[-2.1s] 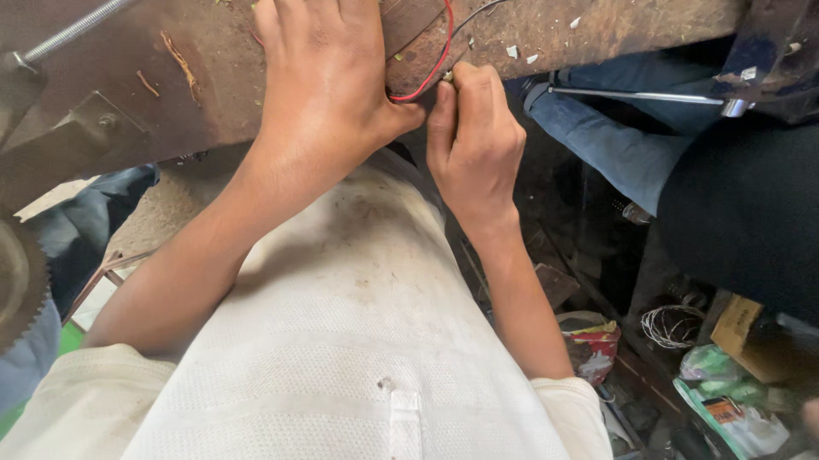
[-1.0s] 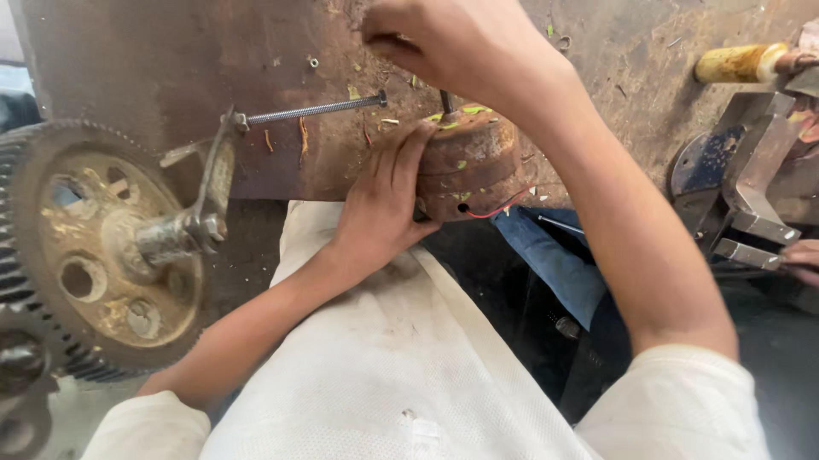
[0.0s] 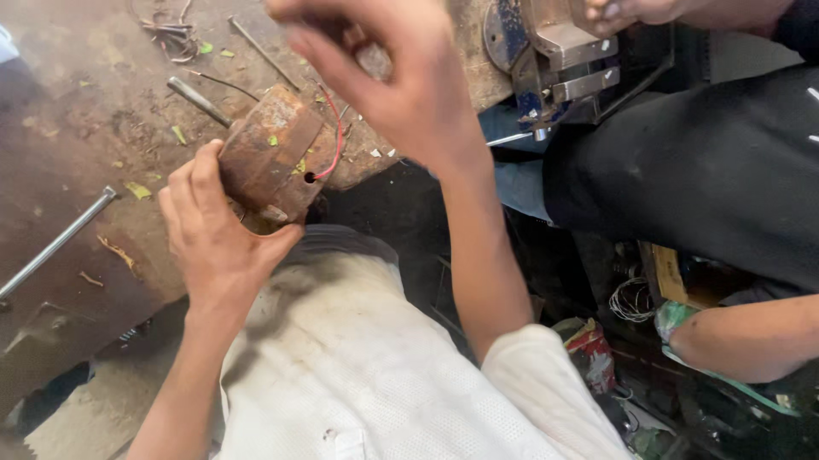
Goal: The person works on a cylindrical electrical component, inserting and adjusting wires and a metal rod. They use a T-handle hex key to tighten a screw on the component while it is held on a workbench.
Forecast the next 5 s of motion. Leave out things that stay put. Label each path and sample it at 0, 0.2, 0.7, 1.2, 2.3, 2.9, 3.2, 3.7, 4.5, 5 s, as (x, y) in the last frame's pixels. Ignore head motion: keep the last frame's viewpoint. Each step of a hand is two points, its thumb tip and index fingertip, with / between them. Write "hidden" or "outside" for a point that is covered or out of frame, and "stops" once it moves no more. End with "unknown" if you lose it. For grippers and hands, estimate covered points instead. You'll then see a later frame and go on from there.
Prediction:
rusty cylindrical motor with wires: (275, 156) (292, 156) (321, 130) (320, 130) (312, 126) (321, 131) (317, 126) (319, 129) (340, 133) (341, 139)
small metal nut: hidden hidden hidden (363, 153) (351, 152) (364, 153) (361, 155) (366, 156) (383, 148) (388, 153)
left hand: (291, 228)/(214, 146) (316, 211)/(234, 135) (331, 192)/(283, 95) (329, 189)/(283, 106) (327, 194)/(279, 79) (332, 197)/(292, 82) (334, 193)/(292, 78) (330, 194)/(296, 81) (337, 179)/(315, 106) (346, 181)/(310, 101)
right hand: (330, 56)/(329, 32) (409, 129)/(416, 116) (410, 134)/(419, 113) (376, 169)/(374, 165) (356, 167)/(363, 161) (392, 152)/(371, 139) (386, 169)/(372, 151) (368, 161)/(375, 151) (378, 146)/(393, 132) (380, 151)/(398, 140)

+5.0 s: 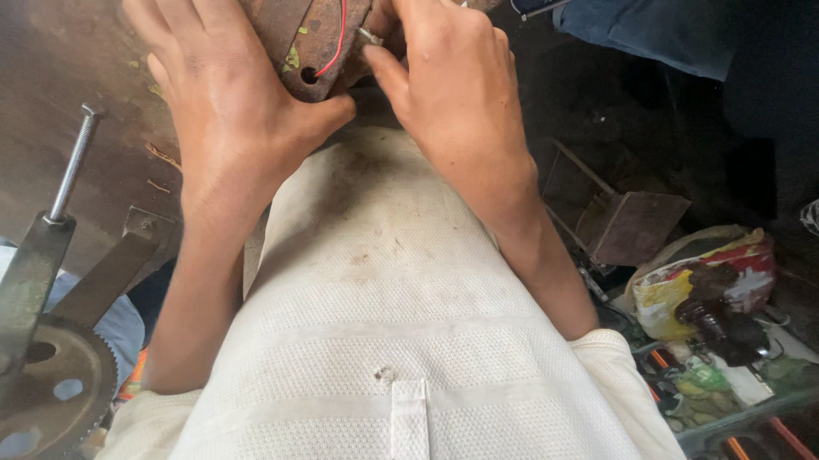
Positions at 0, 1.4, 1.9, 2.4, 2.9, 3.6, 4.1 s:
rusty cylindrical motor with wires: (301, 31) (280, 2) (274, 16) (293, 18) (314, 23) (306, 21) (311, 45)
flat metal washer: hidden hidden hidden hidden (379, 54) (360, 49) (357, 62)
left hand: (331, 97)/outside (322, 104)/outside (318, 114)/outside (324, 101)/outside (347, 87)/outside (330, 87)/outside (322, 102)/(231, 32)

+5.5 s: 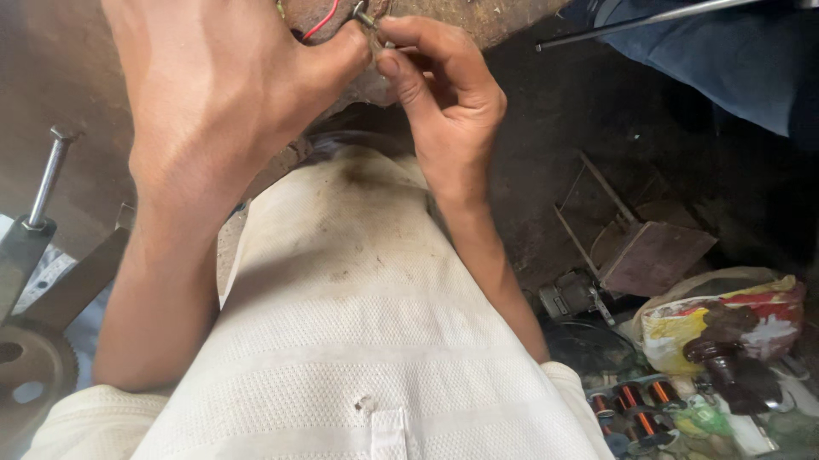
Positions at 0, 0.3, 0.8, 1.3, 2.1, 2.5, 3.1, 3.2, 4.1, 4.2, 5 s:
rusty cylindrical motor with wires: (314, 15) (313, 14) (312, 22) (322, 12) (313, 6) (330, 12) (231, 57) (276, 91) stops
small metal nut: (381, 36) (370, 32) (369, 27) (369, 35) (353, 12) (362, 31) hidden hidden hidden hidden hidden
left hand: (306, 43)/(283, 16) (308, 43)/(280, 4) (326, 56)/(283, 30) (317, 73)/(268, 1) (330, 76)/outside (337, 85)/outside (287, 196)/(51, 44) (287, 197)/(85, 73) (347, 232)/(158, 177) (348, 223)/(154, 172) (299, 181)/(114, 116)
right hand: (387, 65)/(396, 36) (370, 51)/(384, 25) (372, 45)/(382, 26) (400, 74)/(381, 51) (387, 39)/(360, 12) (396, 40)/(368, 24) (457, 28)/outside (447, 35)/outside outside outside unknown

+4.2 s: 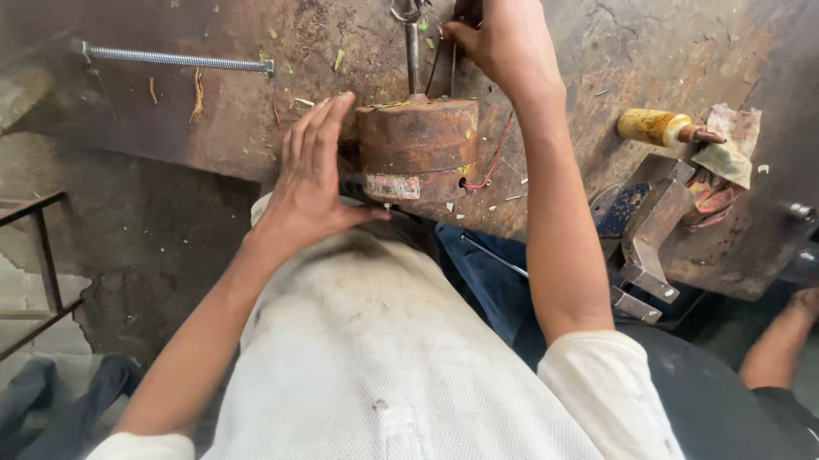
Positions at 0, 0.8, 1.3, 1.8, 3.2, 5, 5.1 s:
rusty cylindrical motor with wires: (417, 151) (421, 126) (431, 115) (451, 116) (466, 131) hidden hidden
long thin metal bolt: (453, 66) (626, 26) (440, 10) (454, 10) (481, 79) hidden hidden
left hand: (388, 219)/(346, 97) (398, 174)/(398, 72) (439, 177)/(397, 52) (440, 187)/(428, 63) (448, 192)/(470, 76) unknown
right hand: (453, 25)/(473, 11) outside outside outside (487, 66)/(489, 50) (494, 179)/(508, 180) (495, 178)/(510, 179)

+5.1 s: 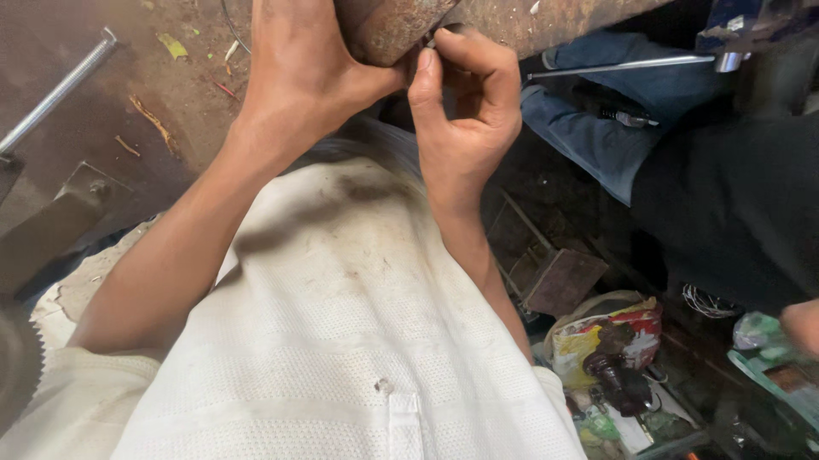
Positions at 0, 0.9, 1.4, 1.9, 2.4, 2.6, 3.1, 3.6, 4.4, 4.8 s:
small metal nut: (430, 42) (423, 38) (420, 36) (431, 45) (413, 49) (407, 51) (414, 51) (455, 48) hidden hidden
right hand: (422, 60)/(443, 47) (439, 26)/(446, 33) (451, 23)/(422, 81) (439, 40)/(439, 66) (422, 57)/(429, 61) (425, 37)/(407, 69) (430, 47)/(426, 61) (469, 49)/(447, 78) outside outside

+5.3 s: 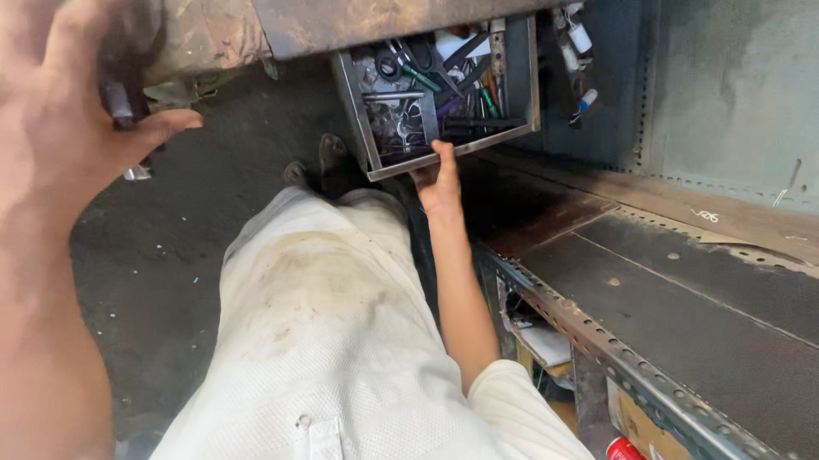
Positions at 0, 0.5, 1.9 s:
metal tool drawer: (438, 89) (394, 95) (195, 182)
left hand: (171, 125)/(103, 32) (308, 115)/(280, 93) (253, 195)/(151, 108)
right hand: (440, 140)/(434, 139) (431, 148)/(426, 161) (491, 70)/(493, 11)

